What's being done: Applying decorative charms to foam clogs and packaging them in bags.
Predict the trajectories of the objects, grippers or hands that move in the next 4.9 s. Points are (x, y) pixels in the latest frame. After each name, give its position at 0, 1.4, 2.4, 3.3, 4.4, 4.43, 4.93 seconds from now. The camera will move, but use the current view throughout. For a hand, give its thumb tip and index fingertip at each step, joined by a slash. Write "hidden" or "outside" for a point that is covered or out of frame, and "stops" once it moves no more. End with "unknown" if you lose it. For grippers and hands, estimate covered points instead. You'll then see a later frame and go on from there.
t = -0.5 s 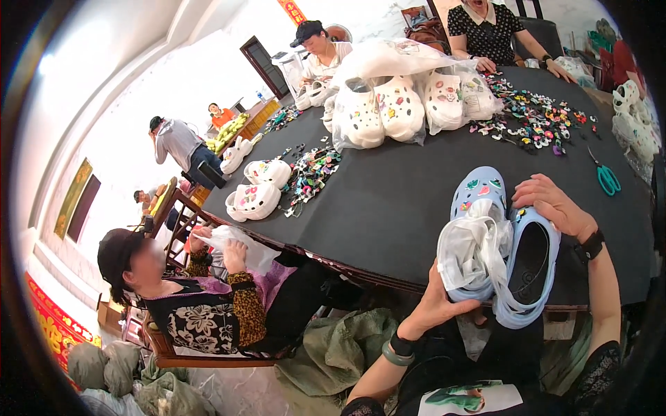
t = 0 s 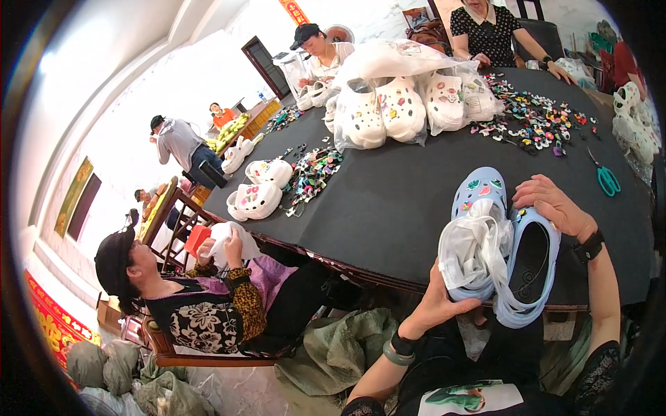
pair of light blue clogs with plastic bag: (502, 244) (503, 243) (525, 234) (518, 229) (656, 231) (650, 233) (645, 232)
left hand: (477, 303)/(458, 250) (459, 246)/(452, 223) (494, 269)/(468, 236) (482, 239)/(458, 216) (471, 253)/(478, 241) (474, 254)/(480, 241) (486, 268)/(491, 261)
right hand: (538, 207)/(522, 211) (532, 288)/(527, 273) (575, 245)/(571, 242) (532, 241)/(538, 236) unknown

